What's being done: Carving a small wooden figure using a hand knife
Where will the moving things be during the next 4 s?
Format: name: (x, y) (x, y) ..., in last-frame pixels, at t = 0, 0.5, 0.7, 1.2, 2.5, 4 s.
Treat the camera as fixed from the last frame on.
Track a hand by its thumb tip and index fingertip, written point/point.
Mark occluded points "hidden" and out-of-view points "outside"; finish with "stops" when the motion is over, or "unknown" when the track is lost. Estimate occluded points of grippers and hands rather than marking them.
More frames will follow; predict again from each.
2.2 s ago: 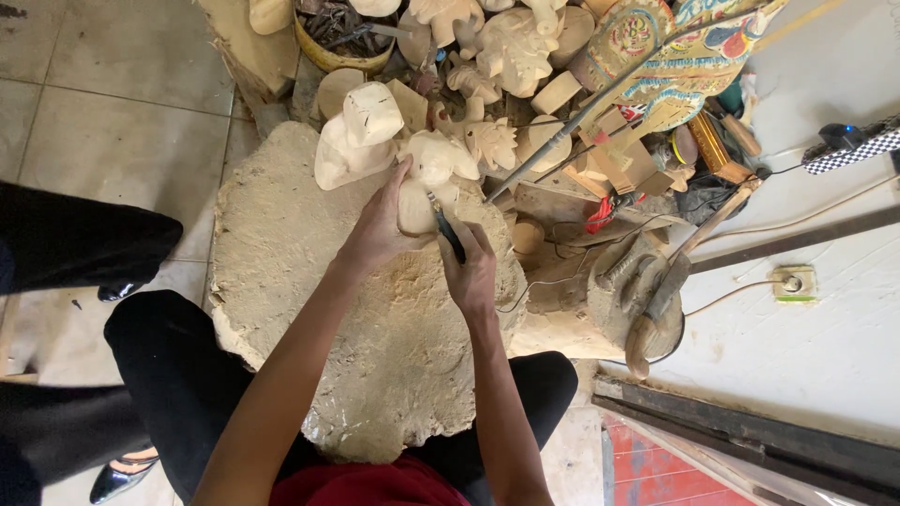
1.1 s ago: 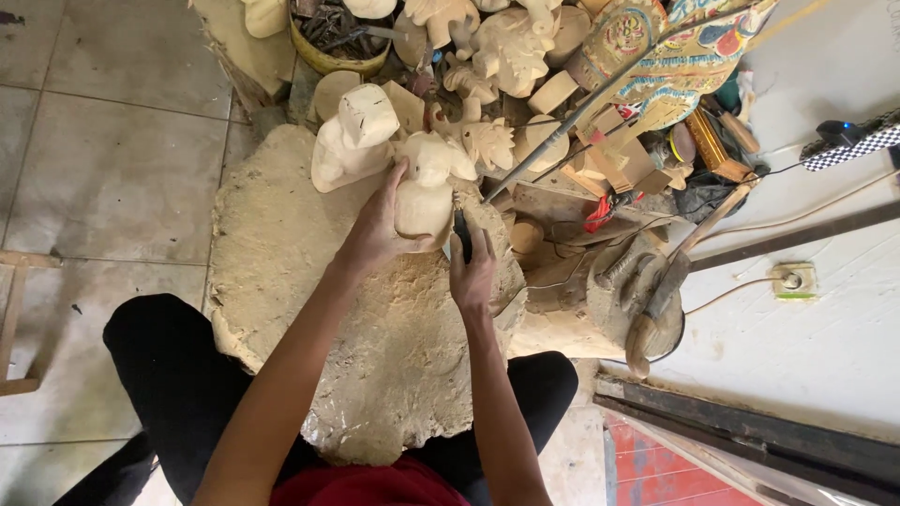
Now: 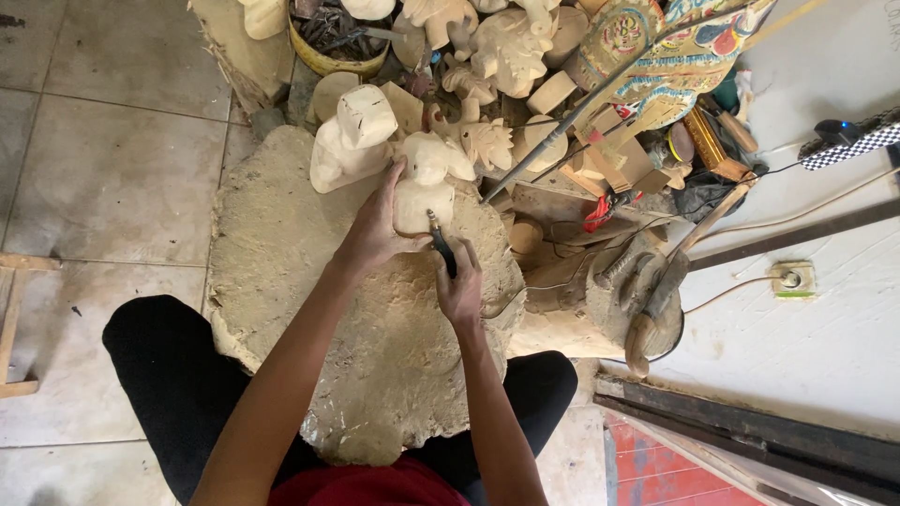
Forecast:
dark corded rotary carving tool: (443, 247) (456, 240) (455, 240) (453, 247) (461, 234) (455, 250)
right hand: (431, 250)/(436, 242) (448, 243)/(453, 226) (453, 242)/(454, 230) (449, 250)/(446, 239) (456, 236)/(451, 223) (441, 255)/(434, 246)

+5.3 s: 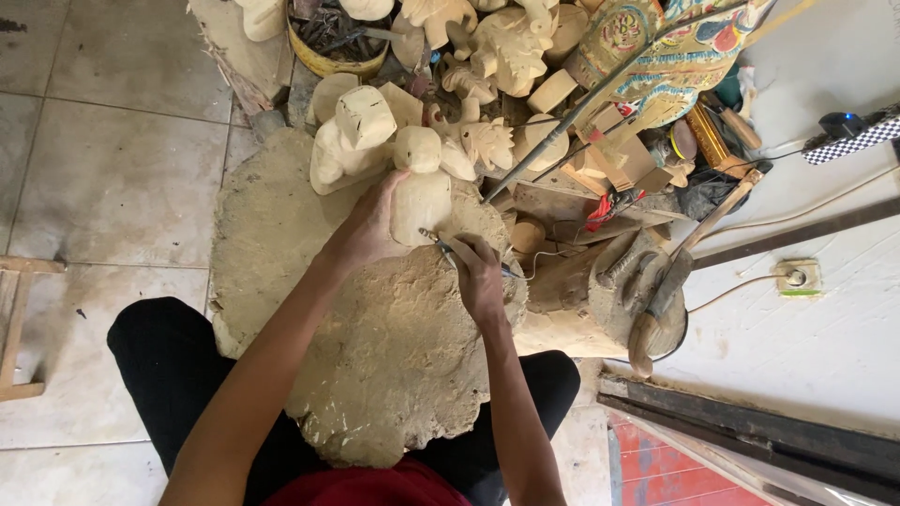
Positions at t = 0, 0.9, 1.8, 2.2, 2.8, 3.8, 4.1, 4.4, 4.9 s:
dark corded rotary carving tool: (453, 250) (458, 250) (462, 260) (462, 244) (464, 234) (458, 256) (458, 265) (454, 264) (452, 269)
left hand: (412, 250)/(407, 165) (408, 246)/(408, 173) (409, 250)/(408, 173) (402, 242)/(421, 175) (414, 244)/(436, 172) (407, 245)/(450, 171) (411, 239)/(448, 176) (412, 239)/(442, 177) (410, 242)/(437, 176)
right hand: (448, 249)/(445, 242) (442, 244)/(430, 234) (435, 254)/(424, 246) (459, 246)/(454, 228) (457, 232)/(457, 218) (449, 253)/(445, 242) (449, 261)/(445, 252) (446, 262)/(443, 252) (443, 265)/(438, 256)

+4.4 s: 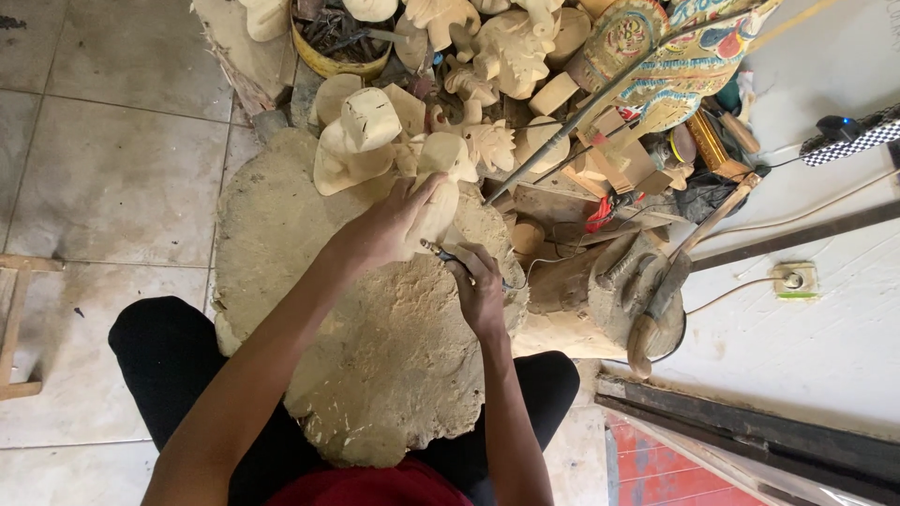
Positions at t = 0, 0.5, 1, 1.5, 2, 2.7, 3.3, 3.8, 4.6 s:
dark corded rotary carving tool: (454, 261) (452, 267) (452, 268) (450, 263) (456, 253) (458, 238) (451, 246) (453, 255) (455, 241)
left hand: (412, 237)/(443, 174) (410, 240)/(438, 173) (411, 239)/(438, 170) (406, 241)/(427, 165) (408, 242)/(420, 164) (402, 238)/(429, 174) (403, 238)/(425, 164) (404, 235)/(422, 167) (411, 242)/(422, 171)
right hand: (446, 259)/(443, 249) (443, 262)/(439, 253) (441, 263)/(437, 256) (448, 261)/(444, 254) (453, 251)/(450, 238) (450, 236)/(449, 226) (442, 245)/(441, 237) (444, 251)/(438, 244) (452, 241)/(447, 231)

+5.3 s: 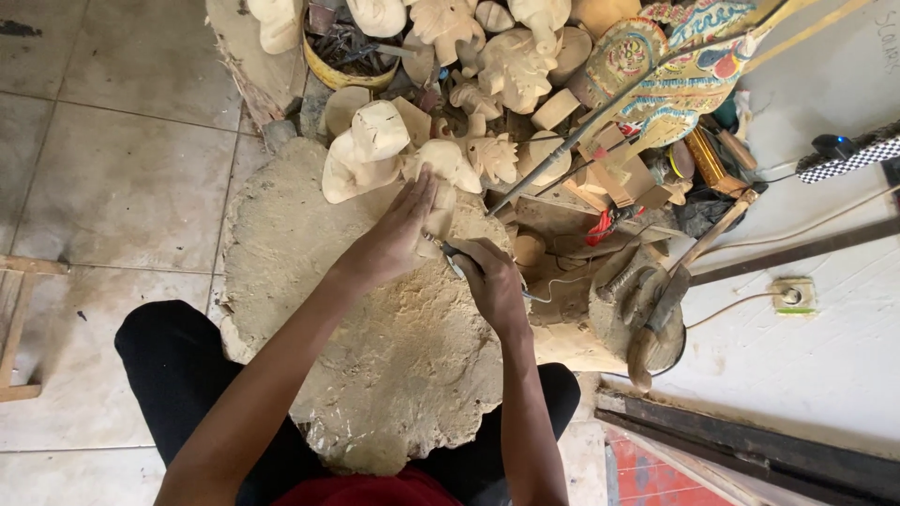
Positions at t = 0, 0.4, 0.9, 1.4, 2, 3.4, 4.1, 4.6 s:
right hand: (451, 255)/(447, 245) (450, 258)/(442, 248) (450, 261)/(444, 253) (460, 247)/(457, 238) (461, 241)/(460, 227) (454, 258)/(452, 245) (459, 252)/(456, 243) (450, 252)/(448, 243)

